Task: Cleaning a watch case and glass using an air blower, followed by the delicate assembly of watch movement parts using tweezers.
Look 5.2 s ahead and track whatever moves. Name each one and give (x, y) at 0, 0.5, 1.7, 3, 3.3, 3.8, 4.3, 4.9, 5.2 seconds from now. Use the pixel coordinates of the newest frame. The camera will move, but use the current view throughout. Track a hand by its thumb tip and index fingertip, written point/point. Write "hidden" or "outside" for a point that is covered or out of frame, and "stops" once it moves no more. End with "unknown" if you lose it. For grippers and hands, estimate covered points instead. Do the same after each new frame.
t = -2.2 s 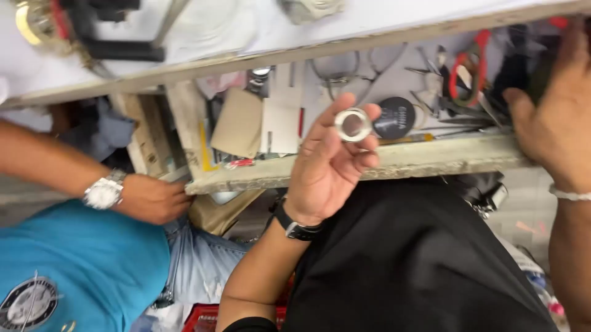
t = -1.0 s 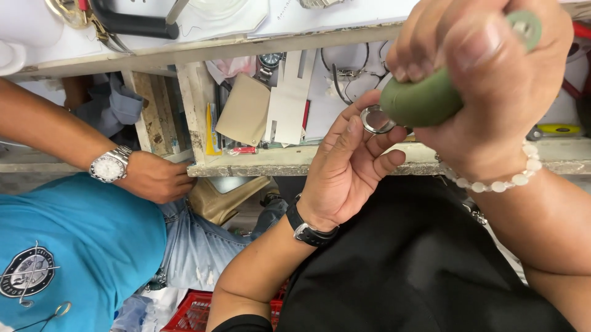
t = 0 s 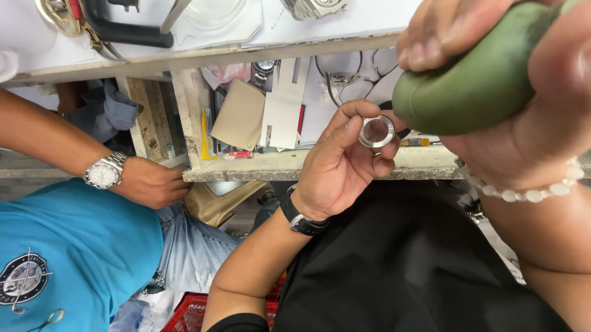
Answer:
green rubber air blower: (473, 78) (461, 77) (425, 101) (417, 116) (438, 127) (436, 116) (424, 95) (506, 119) (528, 115)
round steel case back with glass window: (376, 131) (377, 124) (364, 123) (367, 132) (371, 132) (366, 137) (367, 130) (367, 126) (330, 113)
left hand: (357, 123)/(374, 114) (358, 118)/(378, 107) (341, 114)/(368, 104) (354, 129)/(374, 113) (352, 124)/(378, 113) (343, 112)/(380, 122) (346, 119)/(378, 109) (347, 122)/(373, 102) (302, 104)/(341, 96)
right hand: (584, 46)/(479, 74) (550, 60)/(451, 76) (486, 74)/(387, 64) (507, 66)/(434, 100) (516, 59)/(438, 94) (571, 76)/(461, 101) (547, 49)/(414, 57) (549, 98)/(497, 91) (498, 105)/(508, 102)

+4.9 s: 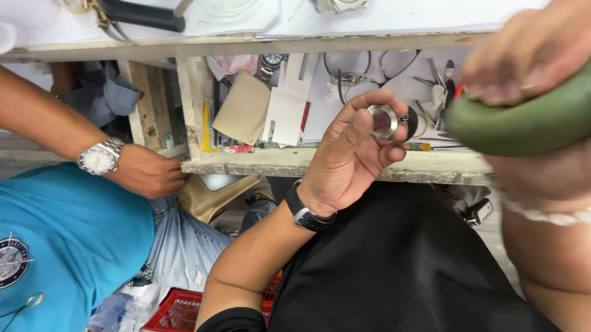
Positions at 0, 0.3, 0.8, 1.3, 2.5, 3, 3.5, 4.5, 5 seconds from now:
green rubber air blower: (522, 122) (532, 123) (522, 129) (525, 126) (561, 97) (561, 97) hidden hidden hidden
round steel case back with glass window: (381, 122) (343, 107) (338, 105) (339, 110) (396, 228) (404, 214) (461, 79) outside outside
steel bracelet watch with turquoise dial: (342, 6) (342, 6) (342, 6) (342, 6) (342, 6) (342, 6) (342, 6) outside outside
left hand: (362, 116)/(387, 98) (315, 96)/(356, 90) (308, 91)/(355, 88) (316, 106)/(352, 84) (392, 247)/(458, 136) (396, 228)/(463, 124) (342, 34)/outside (311, 12)/outside (311, 12)/outside
right hand: (566, 103)/(510, 95) (503, 112)/(511, 109) (491, 117)/(503, 120) (487, 115)/(502, 118) (410, 244)/(387, 225) (413, 228)/(393, 213) (456, 98)/(477, 72) outside (353, 2)/outside

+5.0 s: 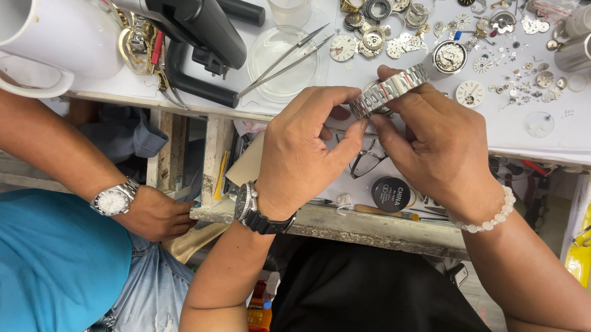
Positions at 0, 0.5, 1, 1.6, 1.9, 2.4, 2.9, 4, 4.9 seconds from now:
round steel case back with glass window: (381, 108) hidden hidden hidden hidden hidden (376, 119) hidden hidden
steel bracelet watch with turquoise dial: (384, 93) (386, 93) (386, 97) (387, 96) (389, 95) (388, 95) (386, 99) (383, 127) (406, 214)
left hand: (356, 121)/(358, 100) (356, 119)/(357, 102) (354, 123)/(356, 106) (356, 133)/(366, 101) (361, 126)/(363, 108) (365, 127)/(366, 102) (355, 129)/(363, 104) (356, 153)/(358, 139) (407, 219)/(416, 185)
right hand: (383, 114)/(383, 106) (384, 113)/(384, 112) (390, 124)/(376, 115) (393, 141)/(376, 118) (393, 144)/(374, 121) (390, 151)/(377, 121) (402, 142)/(370, 118) (400, 138)/(435, 100) (416, 207)/(422, 183)

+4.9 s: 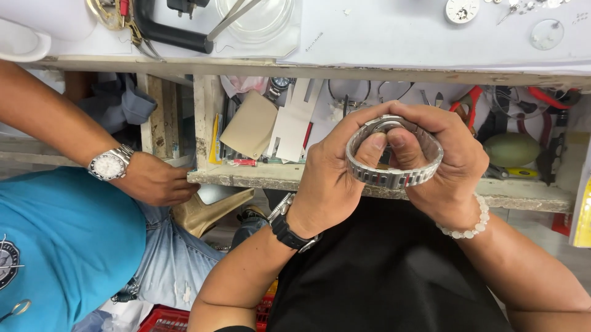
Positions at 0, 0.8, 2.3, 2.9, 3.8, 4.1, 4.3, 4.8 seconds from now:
round steel case back with glass window: hidden (374, 135) hidden hidden (386, 128) hidden hidden hidden
steel bracelet watch with turquoise dial: (392, 150) (385, 154) (387, 133) (395, 128) (392, 142) (385, 157) (383, 150) (399, 146)
left hand: (380, 139)/(393, 108) (374, 142)/(388, 118) (375, 125)/(386, 101) (388, 140)/(387, 102) (379, 134)/(389, 108) (386, 135)/(391, 125) (384, 126)/(391, 116) (397, 125)/(402, 112)
right hand: (398, 135)/(404, 111) (370, 147)/(391, 135) (389, 134)/(389, 113) (396, 110)/(397, 101) (387, 142)/(395, 97) (380, 152)/(401, 118) (386, 147)/(397, 106) (408, 137)/(407, 102)

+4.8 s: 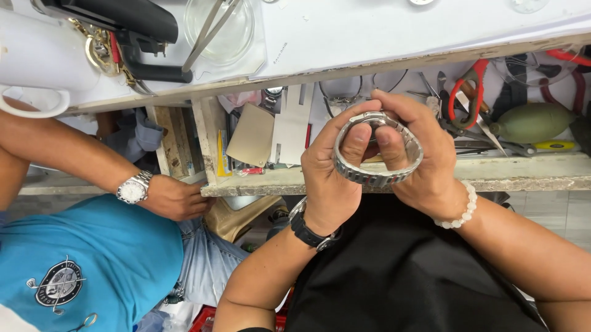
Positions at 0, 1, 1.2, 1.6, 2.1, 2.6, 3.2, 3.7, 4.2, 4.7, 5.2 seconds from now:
round steel case back with glass window: hidden hidden hidden (389, 124) (382, 119) (375, 114) (371, 130) (368, 144) (371, 147) (375, 147) (364, 145)
steel bracelet watch with turquoise dial: (377, 146) (358, 145) (364, 143) (400, 143) (374, 144) (384, 131) (365, 136) (369, 128) (375, 130) (376, 129) (365, 126)
left hand: (364, 127)/(375, 110) (359, 116)/(374, 109) (357, 113)/(371, 100) (377, 135)/(384, 93) (365, 119)/(376, 102) (368, 125)/(366, 87) (356, 122)/(357, 97) (343, 137)/(364, 124) (345, 139)/(366, 125) (348, 138)/(368, 126) (342, 141)/(355, 129)
right hand: (384, 136)/(383, 97) (367, 141)/(381, 105) (377, 153)/(384, 99) (412, 108)/(403, 85) (387, 134)/(386, 98) (404, 109)/(396, 85) (377, 122)/(376, 97) (392, 123)/(363, 131) (403, 126)/(371, 135) (407, 125)/(373, 135) (357, 169)/(379, 131)

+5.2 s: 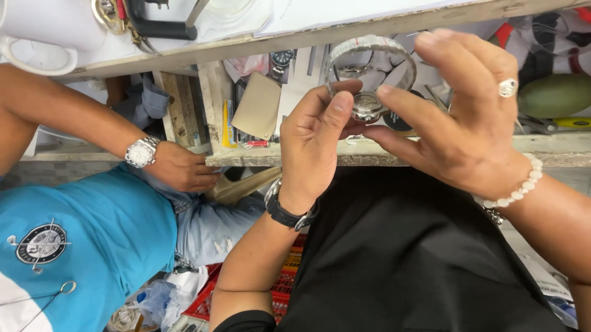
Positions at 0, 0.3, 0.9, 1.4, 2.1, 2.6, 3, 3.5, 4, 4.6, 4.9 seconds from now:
steel bracelet watch with turquoise dial: (368, 85) (372, 93) (370, 110) (369, 101) (374, 118) stops
left hand: (343, 99)/(358, 91) (342, 105)/(360, 91) (347, 98)/(368, 96) (356, 106)/(366, 94) (384, 138)/(365, 94) (385, 140)/(371, 99) (383, 137)/(366, 97) (384, 138)/(368, 97) (383, 140)/(367, 98) (384, 140)/(368, 98) (386, 138)/(376, 95)
right hand: (358, 131)/(382, 89) (380, 107)/(378, 101) (375, 132)/(378, 117) (372, 127)/(373, 112) (393, 118)/(395, 105) (396, 120)/(414, 106) (408, 111)/(407, 94) (394, 112)/(397, 96) (394, 116)/(401, 96) (397, 114)/(401, 94) (400, 118)/(402, 97)

